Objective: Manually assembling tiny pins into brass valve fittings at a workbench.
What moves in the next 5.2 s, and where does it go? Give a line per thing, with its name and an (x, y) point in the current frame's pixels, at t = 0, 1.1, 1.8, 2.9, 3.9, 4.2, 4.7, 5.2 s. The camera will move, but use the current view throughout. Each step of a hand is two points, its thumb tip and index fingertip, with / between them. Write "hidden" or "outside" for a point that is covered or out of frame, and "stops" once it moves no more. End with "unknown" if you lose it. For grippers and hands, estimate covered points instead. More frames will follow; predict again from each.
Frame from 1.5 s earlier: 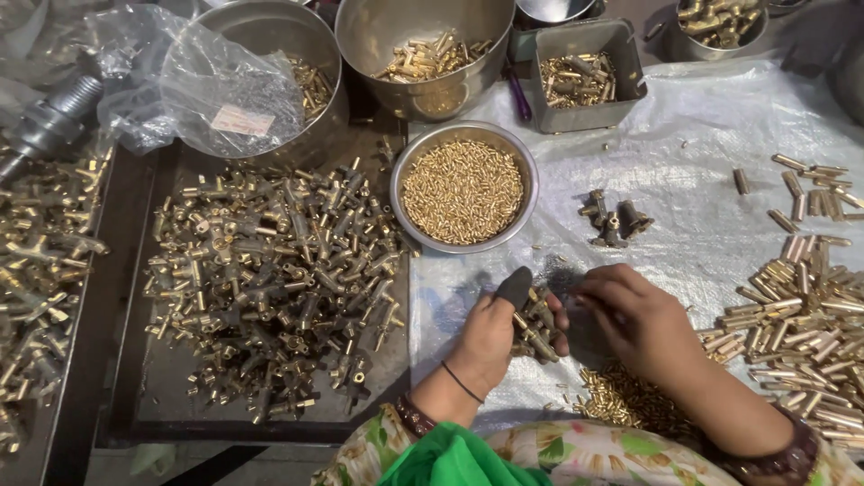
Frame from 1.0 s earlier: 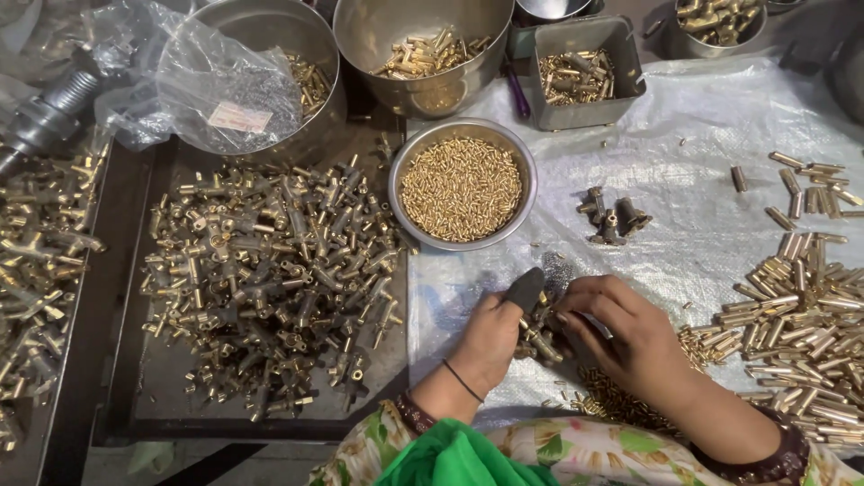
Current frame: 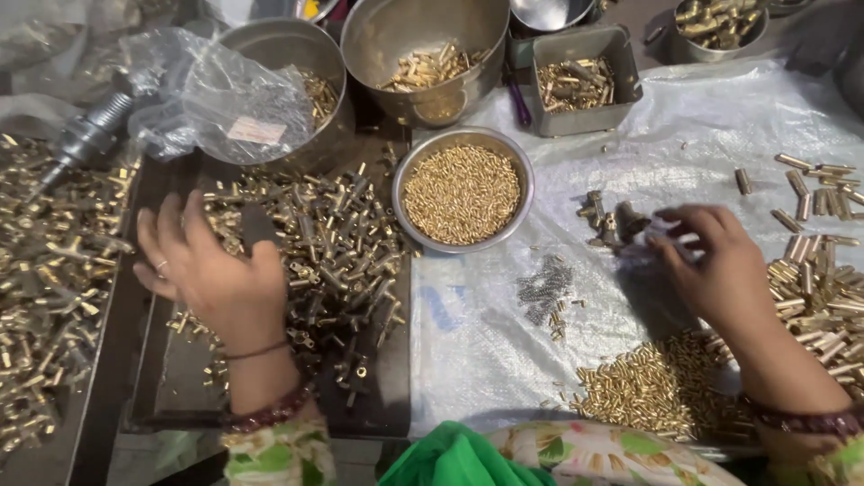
brass valve fitting: (632, 224) (517, 278) (563, 334) (575, 319) (558, 336) (536, 306) (536, 314) (542, 326)
brass cylindrical sleeve: (786, 220) (786, 220) (786, 220) (581, 300) hidden hidden hidden hidden
left hand: (253, 233)/(209, 197) (530, 297)/(541, 268) (562, 354)/(580, 329) (568, 349)/(589, 327) (570, 317)/(579, 335) (529, 270)/(553, 309) (529, 270)/(551, 320) (535, 301)/(546, 312)
right hand: (654, 246)/(661, 224) (591, 352)/(570, 321) (587, 339)/(579, 319) (611, 302)/(593, 294) (585, 332)/(579, 310) (591, 305)/(587, 288) (570, 299)/(578, 281) (565, 325)/(565, 308)

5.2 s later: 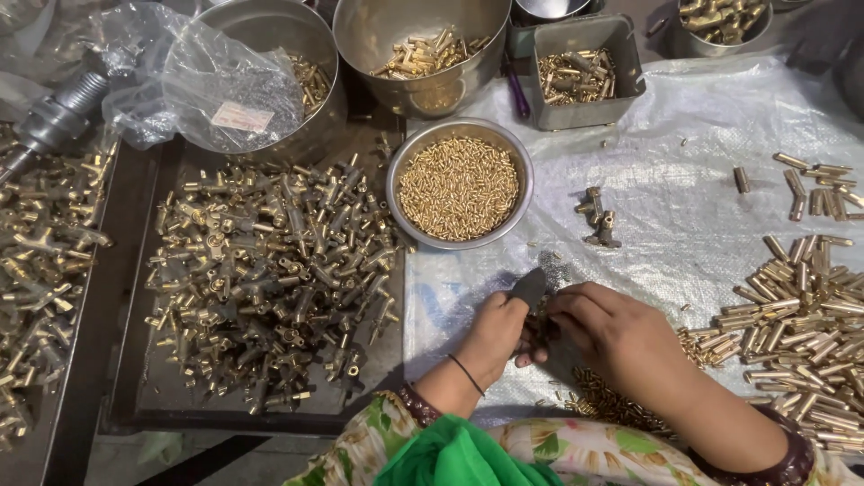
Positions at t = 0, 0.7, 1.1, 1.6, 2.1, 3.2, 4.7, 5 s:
brass valve fitting: (603, 232) (603, 232) (547, 291) (502, 261) (525, 261) (569, 334) (566, 322) (557, 334)
brass cylindrical sleeve: (741, 180) (741, 180) (741, 180) (741, 180) (741, 180) (741, 180) (574, 317) hidden
left hand: (528, 301)/(539, 312) (542, 292)/(561, 319) (554, 314)/(561, 286) (519, 278)/(515, 243) (518, 276)/(527, 234) (576, 357)/(587, 334) (564, 350)/(574, 335) (562, 311)/(582, 317)
right hand: (559, 328)/(560, 311) (581, 304)/(581, 289) (597, 265)/(594, 245) (582, 322)/(574, 302) (563, 336)/(558, 309) (625, 333)/(614, 313) (592, 321)/(582, 301) (595, 319)/(592, 282)

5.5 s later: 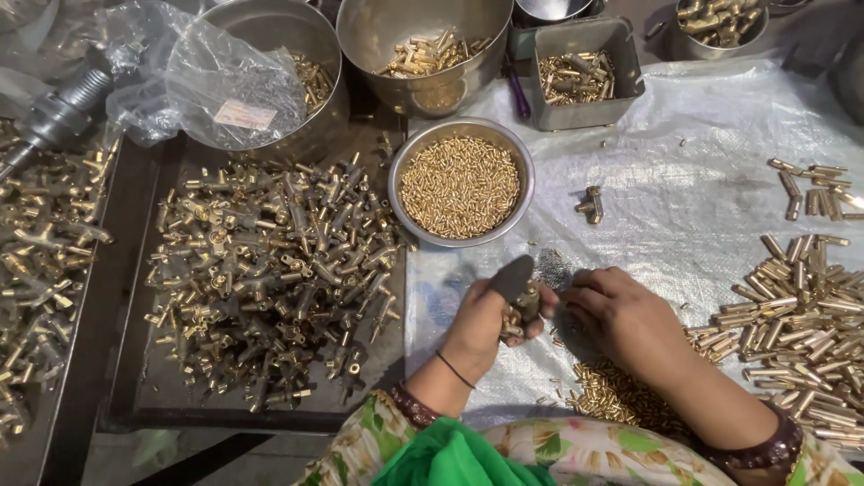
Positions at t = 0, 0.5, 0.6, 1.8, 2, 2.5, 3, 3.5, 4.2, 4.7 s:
brass valve fitting: (512, 324) (530, 339) (530, 339) hidden hidden hidden hidden hidden hidden hidden
brass valve fitting: (528, 300) (545, 320) (545, 320) hidden hidden hidden hidden hidden hidden hidden
brass valve fitting: (591, 205) (591, 205) (591, 205) (538, 280) (526, 277) (558, 310) (552, 306) (552, 311) (558, 321) (560, 314)
left hand: (517, 267)/(545, 299) (541, 280)/(560, 313) (538, 290)/(558, 312) (551, 305)/(555, 282) (535, 294)/(547, 282) (567, 332)/(577, 321) (560, 320)/(568, 311) (552, 333)/(567, 312) (559, 342)/(588, 325) (562, 340)/(574, 330)
right hand: (576, 320)/(569, 299) (573, 316)/(573, 300) (569, 320)/(569, 306) (577, 270)/(570, 247) (581, 280)/(575, 261) (589, 289)/(579, 268) (606, 318)/(597, 295) (590, 338)/(581, 308) (756, 243)/(780, 239) (601, 312)/(590, 298)

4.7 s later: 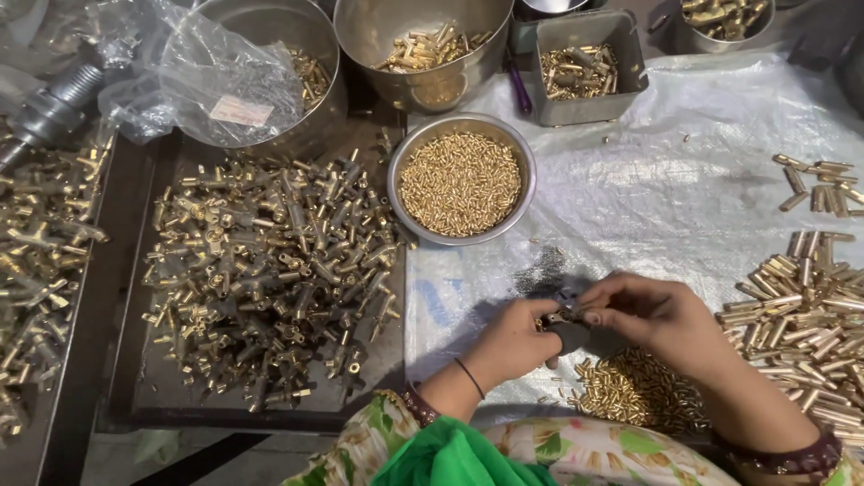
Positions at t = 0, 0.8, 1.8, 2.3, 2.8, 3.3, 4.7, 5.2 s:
brass valve fitting: hidden hidden hidden hidden (537, 359) (513, 327) (527, 349) (509, 315)
brass valve fitting: (560, 315) (562, 325) (569, 324) (564, 332) (557, 344) (525, 302) (546, 325) (519, 290)
left hand: (562, 340)/(574, 330) (559, 348)/(581, 328) (572, 349)/(583, 352) (575, 355)/(584, 340) (570, 321)/(584, 333) (515, 260)/(543, 299) (541, 290)/(565, 305) (503, 254)/(543, 288)
right hand: (602, 313)/(591, 298) (589, 318)/(579, 308) (594, 315)/(574, 301) (594, 329)/(591, 306) (592, 334)/(583, 298) (585, 351)/(570, 324) (573, 331)/(573, 314) (625, 286)/(620, 277)

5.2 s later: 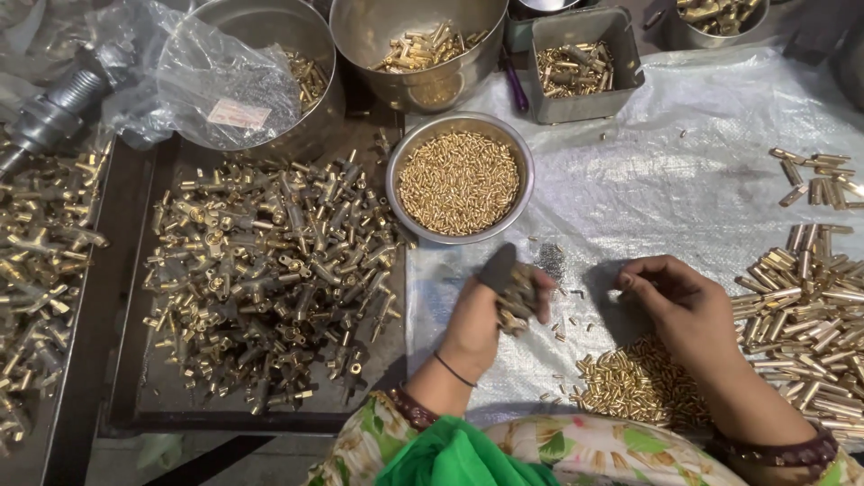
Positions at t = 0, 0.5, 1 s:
left hand: (503, 252)/(544, 285) (277, 235)/(250, 218) (209, 354)/(129, 338)

